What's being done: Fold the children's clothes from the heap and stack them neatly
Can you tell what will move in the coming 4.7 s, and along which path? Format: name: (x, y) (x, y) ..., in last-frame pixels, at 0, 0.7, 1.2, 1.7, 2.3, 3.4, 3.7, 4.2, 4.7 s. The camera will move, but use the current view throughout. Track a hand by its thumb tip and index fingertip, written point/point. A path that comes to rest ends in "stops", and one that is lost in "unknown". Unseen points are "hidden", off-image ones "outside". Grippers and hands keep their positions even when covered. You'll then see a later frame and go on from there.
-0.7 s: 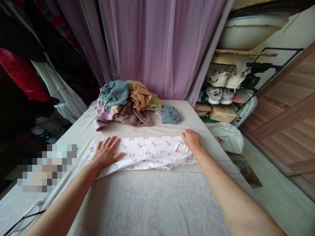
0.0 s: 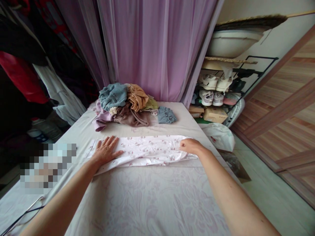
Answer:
left hand: (122, 151)/(117, 139) (97, 144)/(92, 143) (98, 139)/(96, 146) unknown
right hand: (181, 148)/(182, 150) (177, 143)/(175, 145) (182, 143)/(182, 140) (182, 144)/(182, 141) (151, 141)/(149, 139) (144, 134)/(143, 137) (166, 133)/(165, 135) (177, 158)/(175, 159) (176, 145)/(175, 145)

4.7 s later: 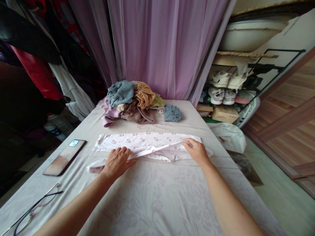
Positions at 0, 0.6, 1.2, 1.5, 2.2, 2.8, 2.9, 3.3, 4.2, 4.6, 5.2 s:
pale pink patterned children's pants: (150, 147) (154, 145) (154, 145) (154, 146) (153, 145) (152, 145) (152, 146) (152, 146) (150, 125) (151, 142) (152, 143)
left hand: (133, 158)/(130, 156) (127, 139)/(125, 140) (119, 142)/(119, 144) (114, 134)/(113, 136) (111, 135)/(110, 135) (134, 146)/(135, 140) (124, 143)/(125, 138) (102, 140)/(98, 137) (101, 120)/(100, 120) (97, 146)/(101, 144) (93, 148)/(100, 146)
right hand: (183, 142)/(182, 142) (180, 134)/(181, 135) (182, 135)/(182, 136) (181, 135)/(182, 135) (180, 132)/(182, 133) (153, 146)/(151, 140) (157, 143)/(155, 138) (163, 135)/(161, 131) (196, 126)/(195, 124) (202, 150)/(195, 145) (209, 152)/(199, 148)

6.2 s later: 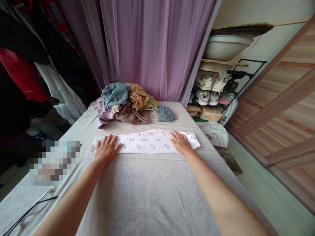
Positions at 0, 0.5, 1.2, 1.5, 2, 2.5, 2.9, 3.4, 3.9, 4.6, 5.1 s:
left hand: (120, 144)/(116, 137) (118, 149)/(116, 143) (121, 160)/(117, 150) (121, 160)/(119, 150) (126, 156)/(127, 147) (127, 158)/(127, 147) (128, 158)/(128, 147) (128, 158)/(126, 146) (125, 154)/(123, 145) (106, 139)/(106, 137) (102, 135)/(102, 136)
right hand: (172, 139)/(170, 134) (173, 153)/(170, 150) (175, 149)/(172, 151) (175, 150)/(172, 151) (165, 130)/(157, 127) (160, 132)/(158, 133) (160, 135)/(157, 136) (158, 128)/(160, 129) (159, 128)/(158, 126) (158, 128)/(157, 128) (159, 126)/(159, 128)

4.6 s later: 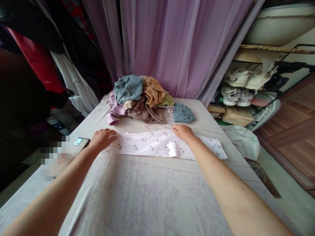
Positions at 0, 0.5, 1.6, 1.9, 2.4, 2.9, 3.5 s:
left hand: (116, 136)/(116, 134) (113, 132)/(113, 133) (114, 146)/(118, 146) (109, 145)/(112, 147) (115, 149)/(115, 151) (103, 148)/(105, 148) (100, 151)/(100, 153)
right hand: (173, 130)/(172, 129) (175, 127)/(174, 129) (182, 155)/(177, 154) (182, 155)/(178, 155) stops

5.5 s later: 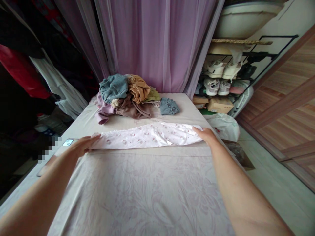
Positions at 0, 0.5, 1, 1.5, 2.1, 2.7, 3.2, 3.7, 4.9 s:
right hand: (192, 128)/(197, 131) (196, 129)/(201, 130) (197, 130)/(202, 132) (175, 130)/(173, 125) (173, 136)/(172, 129) (183, 144)/(181, 139) (184, 150)/(181, 146) stops

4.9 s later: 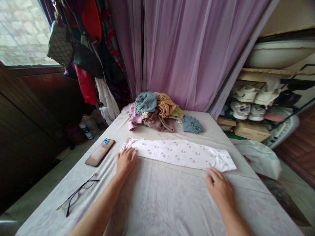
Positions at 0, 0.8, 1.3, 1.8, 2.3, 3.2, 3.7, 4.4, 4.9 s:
left hand: (134, 152)/(134, 147) (130, 145)/(129, 145) (132, 139)/(128, 146) (127, 140)/(125, 138) (141, 150)/(139, 141) (144, 149)/(141, 141) (144, 149)/(138, 140) unknown
right hand: (209, 174)/(205, 169) (189, 160)/(185, 157) (189, 160)/(186, 157) (189, 160)/(186, 157) (189, 160)/(185, 157) (180, 140)/(180, 142) (173, 141)/(172, 136) (172, 150)/(170, 143) (190, 153)/(188, 146)

